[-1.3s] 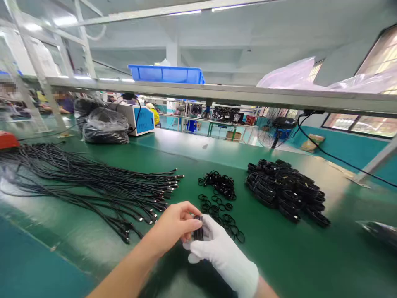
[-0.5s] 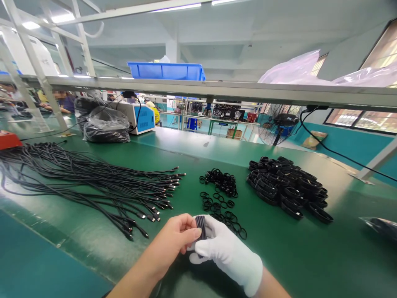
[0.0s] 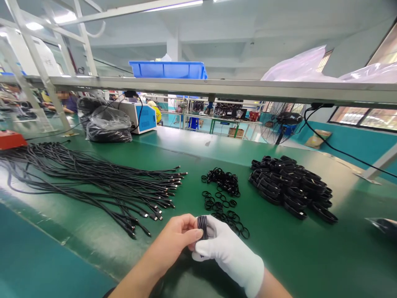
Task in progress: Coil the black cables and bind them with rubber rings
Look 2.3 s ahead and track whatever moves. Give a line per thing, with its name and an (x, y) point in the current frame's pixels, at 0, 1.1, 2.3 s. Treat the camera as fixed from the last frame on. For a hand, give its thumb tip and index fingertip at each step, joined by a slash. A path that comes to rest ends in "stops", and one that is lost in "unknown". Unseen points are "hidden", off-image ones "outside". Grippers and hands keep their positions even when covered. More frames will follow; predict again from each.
black cable: (202, 229) (197, 232) (206, 222)
left hand: (202, 231)/(197, 238) (188, 216)/(195, 215) (182, 202)/(184, 204)
right hand: (195, 253)/(193, 231) (203, 226)/(191, 222) (212, 229)/(194, 220)

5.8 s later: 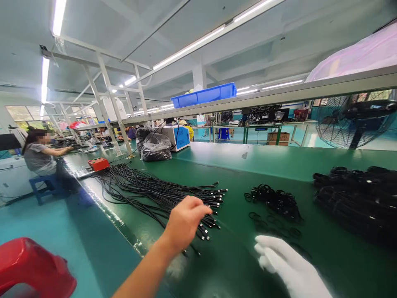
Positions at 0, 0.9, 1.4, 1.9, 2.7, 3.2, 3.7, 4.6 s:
black cable: (200, 217) (273, 283) (282, 255) (289, 262) (312, 269) (299, 281) (291, 256) (282, 255)
left hand: (199, 209)/(209, 209) (273, 261)/(280, 278) unknown
right hand: (263, 246)/(252, 241) outside (344, 201)/(321, 198) (293, 245)/(264, 246) (319, 211)/(302, 209) (311, 289)/(260, 261) (288, 244)/(263, 230) (277, 240)/(258, 227)

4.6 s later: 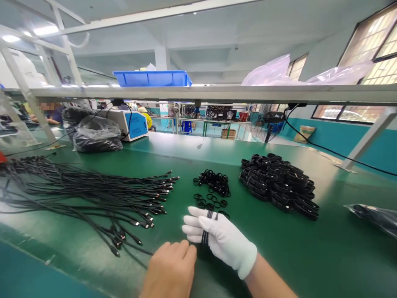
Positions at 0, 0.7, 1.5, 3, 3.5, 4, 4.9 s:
black cable: (207, 228) (201, 246) (192, 266) (210, 250) (211, 264) (209, 259) (193, 268)
left hand: (187, 255)/(192, 265) (178, 235)/(185, 243) (181, 255)/(180, 246) (203, 249)/(202, 246) (195, 261)/(200, 260) (194, 255)/(202, 253) (180, 253)/(198, 253)
right hand: (201, 217)/(192, 210) (205, 236)/(189, 236) (186, 256)/(171, 262) (212, 283)/(202, 282) unknown

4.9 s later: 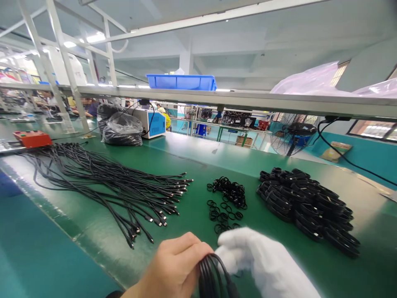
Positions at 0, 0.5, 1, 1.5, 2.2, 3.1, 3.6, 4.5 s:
black cable: (214, 277) (211, 260) (213, 261) (209, 260) (207, 260) (216, 248) (216, 251) (262, 226)
left hand: (200, 258)/(219, 263) (204, 247)/(217, 255) (205, 243)/(207, 243) (195, 245)/(207, 247) (193, 245)/(210, 242) (202, 266)/(208, 253) (193, 240)/(200, 239) (203, 218)/(205, 222)
right hand: (244, 238)/(223, 233) outside/(188, 242) (200, 279)/(190, 272) (196, 286)/(190, 277) (194, 292)/(194, 284) (203, 246)/(203, 249) (202, 256)/(197, 251) (251, 209)/(249, 210)

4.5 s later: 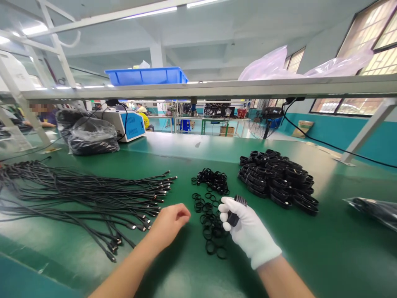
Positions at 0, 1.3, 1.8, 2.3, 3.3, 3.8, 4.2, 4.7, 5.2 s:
black cable: (236, 210) (214, 225) (205, 229) (210, 223) (203, 233) (212, 239) (210, 240) (191, 235) (194, 231)
black rubber ring: hidden (180, 223) (184, 229) (187, 236) (195, 239) (199, 241) (194, 235) hidden hidden
left hand: (185, 215)/(188, 218) (182, 218)/(180, 226) unknown
right hand: (225, 197)/(225, 198) (197, 227)/(201, 217) (199, 235)/(201, 230) (197, 247)/(194, 220) (202, 262)/(196, 236) (214, 267)/(202, 234) (209, 262)/(187, 225) (191, 241)/(183, 222) (187, 257)/(186, 226)

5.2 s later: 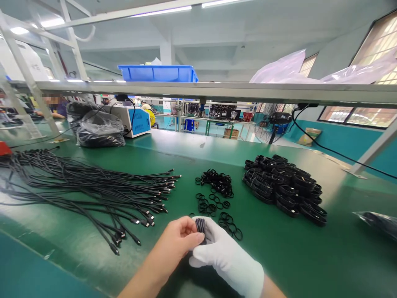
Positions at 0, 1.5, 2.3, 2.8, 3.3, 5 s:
black cable: (200, 232) (195, 238) (201, 229) (270, 178) hidden hidden
left hand: (205, 237)/(196, 239) (186, 225)/(195, 223) (178, 210)/(182, 207) unknown
right hand: (193, 258)/(191, 226) (195, 250)/(189, 229) (200, 241)/(200, 215) (266, 175)/(271, 174) (278, 170)/(285, 166) unknown

